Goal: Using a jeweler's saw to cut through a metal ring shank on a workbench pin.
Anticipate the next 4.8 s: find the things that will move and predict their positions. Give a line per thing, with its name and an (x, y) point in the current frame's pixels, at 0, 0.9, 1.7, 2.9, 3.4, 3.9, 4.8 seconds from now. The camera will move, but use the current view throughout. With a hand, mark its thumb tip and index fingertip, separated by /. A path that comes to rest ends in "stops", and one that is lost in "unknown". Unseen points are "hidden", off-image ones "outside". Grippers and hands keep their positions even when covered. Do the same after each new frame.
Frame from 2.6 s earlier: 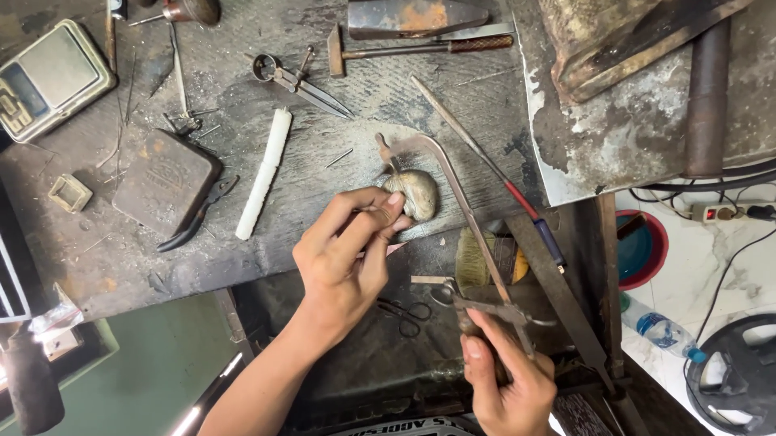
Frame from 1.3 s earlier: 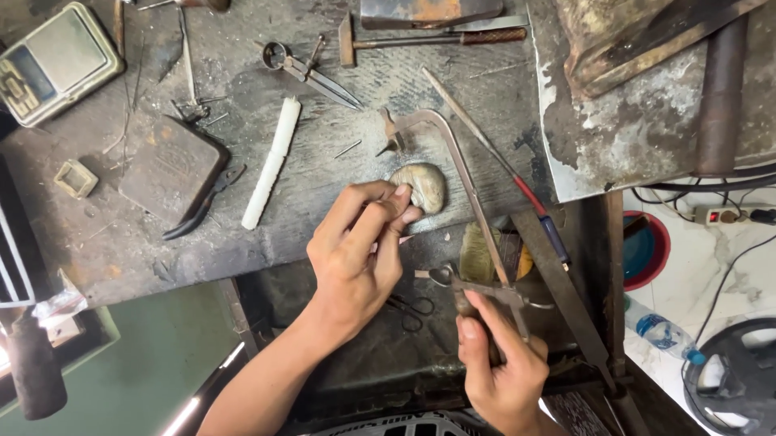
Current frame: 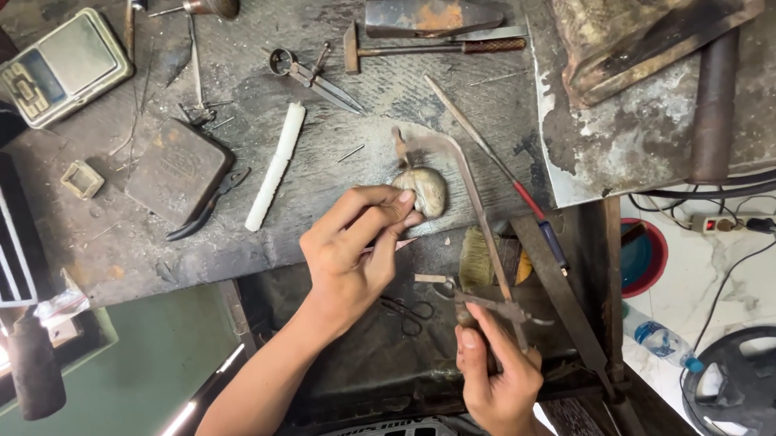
jeweler's saw: (486, 234) (489, 249) (487, 249) (483, 230) (480, 231) (483, 239) (487, 248)
right hand: (468, 336)/(470, 307) (473, 352)/(477, 323) (469, 353)/(474, 322) (466, 339)/(468, 309) (460, 340)/(465, 312) (465, 344)/(469, 314) (464, 351)/(471, 324)

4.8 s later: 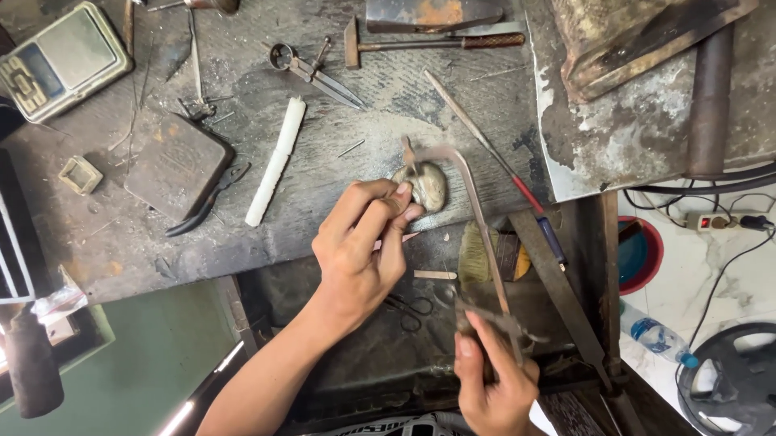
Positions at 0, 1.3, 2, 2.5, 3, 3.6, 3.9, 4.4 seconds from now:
jeweler's saw: (486, 242) (481, 243) (566, 226) (578, 219) (579, 212) (573, 211) (563, 217) (470, 252)
small silver ring: (410, 199) (411, 198) (411, 197) (410, 195) (401, 198) (357, 199) stops
white wax stick: (278, 162) (278, 162) (278, 162) (278, 162) (278, 162) (278, 162) (279, 163) (390, 271)
left hand: (408, 198)/(405, 205) (409, 199)/(406, 205) (410, 203)/(401, 214) (403, 204)/(400, 178) (391, 208)/(385, 169) (334, 197)/(320, 168) (283, 171)/(268, 150) (380, 287)/(397, 265)
right hand: (464, 344)/(470, 317) (458, 340)/(465, 314) (493, 312)/(504, 287) (496, 307)/(510, 284) (492, 303)/(510, 280) (490, 303)/(509, 277) (483, 310)/(498, 284) (450, 326)/(457, 313)

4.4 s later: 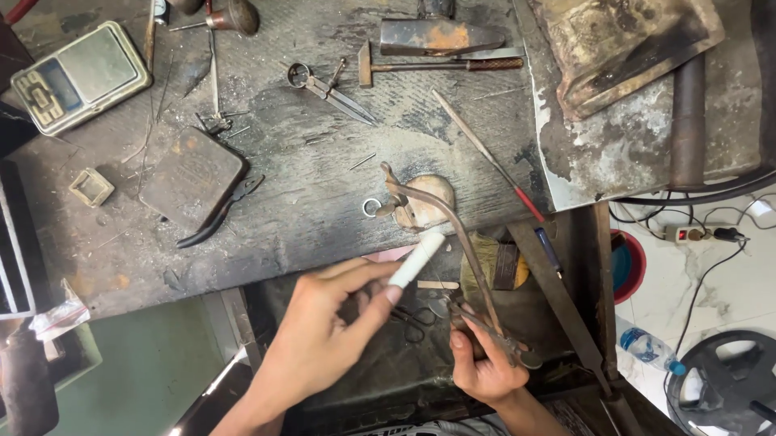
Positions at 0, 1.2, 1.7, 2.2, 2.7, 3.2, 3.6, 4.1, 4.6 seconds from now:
jeweler's saw: (472, 260) (490, 249) (516, 235) (494, 185) (476, 179) (473, 180) (471, 195) (477, 215) (491, 247)
small silver ring: (371, 207) (371, 207) (420, 210) (431, 207) (426, 204) stops
white wax stick: (401, 277) (293, 190) stops
left hand: (396, 291)/(411, 270) (369, 231)/(362, 196) (423, 220)/(420, 205) (429, 210)/(435, 201) (427, 209)/(424, 201) (424, 208)/(423, 204) stops
right hand: (455, 333)/(462, 320) (462, 326)/(477, 311) (471, 321)/(486, 302) (474, 300)/(479, 268) (461, 288)/(467, 262) (454, 286)/(460, 260) (454, 296)/(460, 272) (458, 311)/(463, 288) (471, 340)/(477, 317)

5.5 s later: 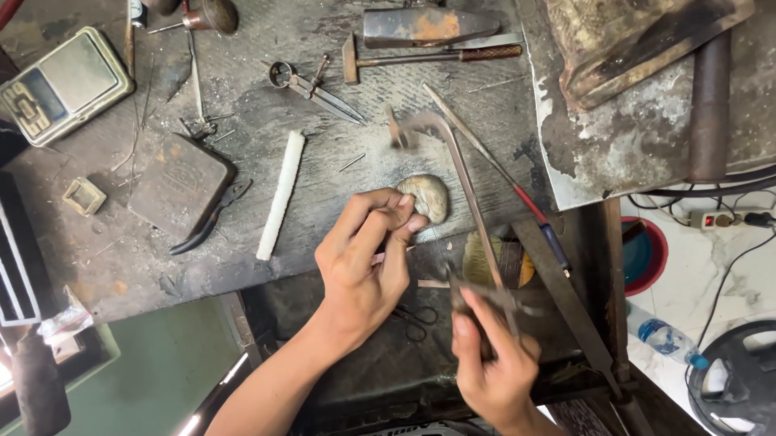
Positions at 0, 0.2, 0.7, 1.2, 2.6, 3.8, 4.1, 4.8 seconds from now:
jeweler's saw: (478, 218) (481, 237) (481, 229) (489, 251) (479, 237) (481, 253) (477, 224) (484, 241)
left hand: (408, 210)/(405, 223) (410, 210)/(405, 223) (412, 212)/(409, 214) (411, 210)/(409, 212) (412, 208)/(410, 215) (412, 211)/(410, 205) (404, 212)/(412, 213) (407, 212)/(411, 214)
right hand: (462, 322)/(464, 295) (467, 340)/(471, 312) (467, 337)/(470, 307) (473, 352)/(478, 325) (465, 340)/(470, 315) (465, 350)/(473, 325) (464, 326)/(467, 297) (470, 346)/(474, 318)

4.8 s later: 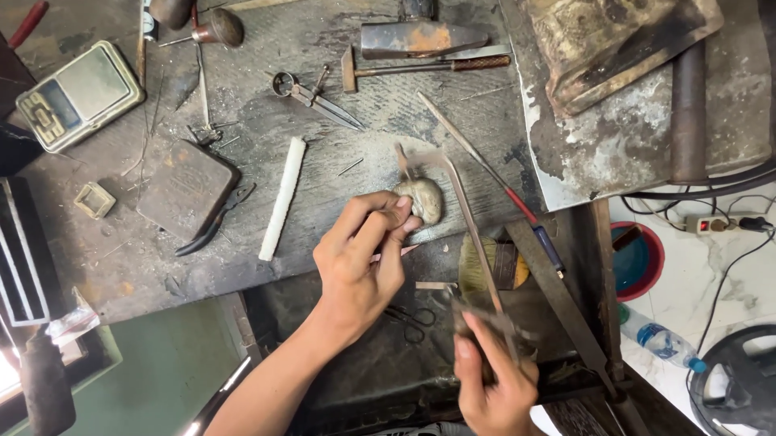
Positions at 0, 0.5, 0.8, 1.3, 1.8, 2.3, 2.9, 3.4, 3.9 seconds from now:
jeweler's saw: (477, 242) (470, 222) (479, 252) (479, 248) (473, 229) (473, 243) (472, 239) (497, 232) (507, 220)
left hand: (402, 213)/(405, 215) (403, 214)/(401, 221) (405, 212)/(403, 214) (405, 211)/(404, 215) (400, 211)/(401, 214) (402, 211)/(402, 216) (403, 209)/(404, 213) (412, 216)/(415, 191) (414, 208)/(396, 215)
right hand: (464, 344)/(468, 317) (451, 325)/(456, 295) (459, 353)/(467, 325) (468, 350)/(472, 325) (458, 332)/(464, 305) (451, 344)/(459, 317) (448, 333)/(454, 308) (473, 336)/(479, 312) (470, 324)/(479, 302)

